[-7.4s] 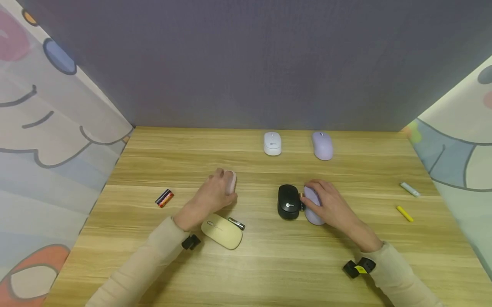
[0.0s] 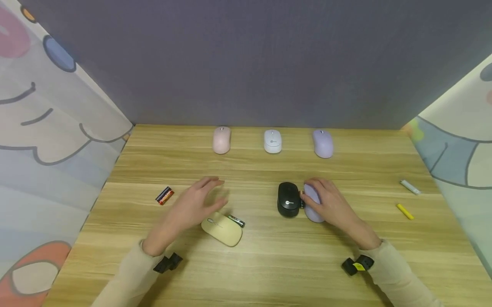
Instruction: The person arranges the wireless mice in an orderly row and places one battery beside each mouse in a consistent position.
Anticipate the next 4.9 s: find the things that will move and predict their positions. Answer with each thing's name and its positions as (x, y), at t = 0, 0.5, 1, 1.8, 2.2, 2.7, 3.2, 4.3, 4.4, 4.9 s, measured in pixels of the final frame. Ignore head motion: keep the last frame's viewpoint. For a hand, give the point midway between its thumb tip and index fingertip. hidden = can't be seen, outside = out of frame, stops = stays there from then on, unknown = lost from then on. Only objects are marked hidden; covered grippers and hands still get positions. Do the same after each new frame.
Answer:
purple wireless mouse: (314, 203) (314, 203) (314, 203) (314, 203) (315, 201) (318, 197) (324, 185) (330, 178) stops

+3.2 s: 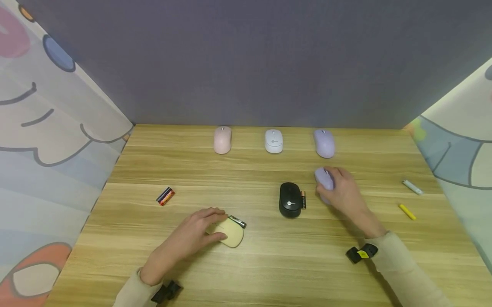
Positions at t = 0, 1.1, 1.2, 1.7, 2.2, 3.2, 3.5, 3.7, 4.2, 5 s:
purple wireless mouse: (326, 185) (332, 178) stops
right hand: (326, 178) (332, 169) (332, 169) (331, 169) (331, 168) (329, 169) (325, 171) (321, 173) (303, 183) (284, 199)

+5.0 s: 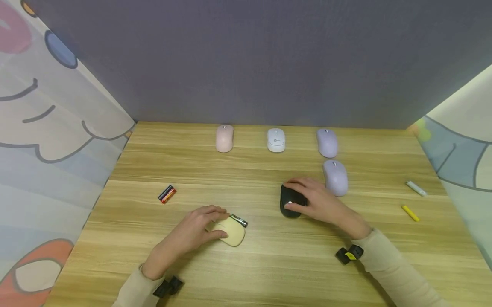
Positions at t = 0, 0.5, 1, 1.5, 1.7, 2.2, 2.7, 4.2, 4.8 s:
black wireless mouse: (291, 200) (286, 200) (285, 201) (286, 200) (287, 198) (284, 185) (281, 179) (279, 172) (279, 173)
right hand: (286, 199) (281, 201) (280, 207) (280, 206) (280, 202) (278, 188) (275, 181) (272, 175) (272, 175)

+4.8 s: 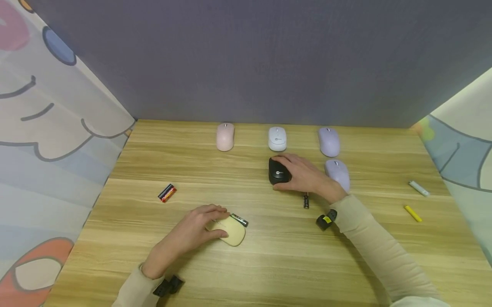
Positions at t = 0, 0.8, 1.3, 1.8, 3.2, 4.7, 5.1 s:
pale yellow wireless mouse: (226, 229) (226, 229) (226, 229) (226, 229) (219, 233) (207, 229) (201, 227)
left hand: (227, 230) (227, 230) (227, 230) (227, 230) (219, 233) (214, 235) (210, 241)
right hand: (273, 174) (276, 173) (284, 171) (297, 174) (327, 171) unknown

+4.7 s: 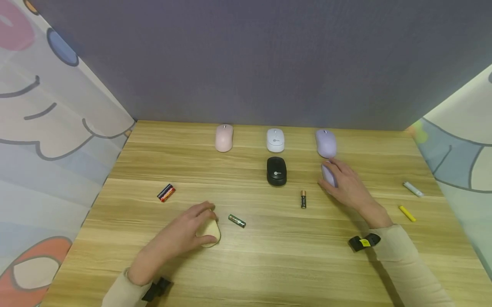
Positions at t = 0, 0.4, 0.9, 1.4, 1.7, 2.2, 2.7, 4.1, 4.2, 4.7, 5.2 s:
pale yellow wireless mouse: (206, 228) (200, 225) (197, 222) (196, 219) (195, 217) (203, 199) (209, 182) (219, 167) stops
left hand: (213, 234) (208, 239) (206, 223) (201, 218) (200, 215) (204, 199) (211, 180) (222, 162) stops

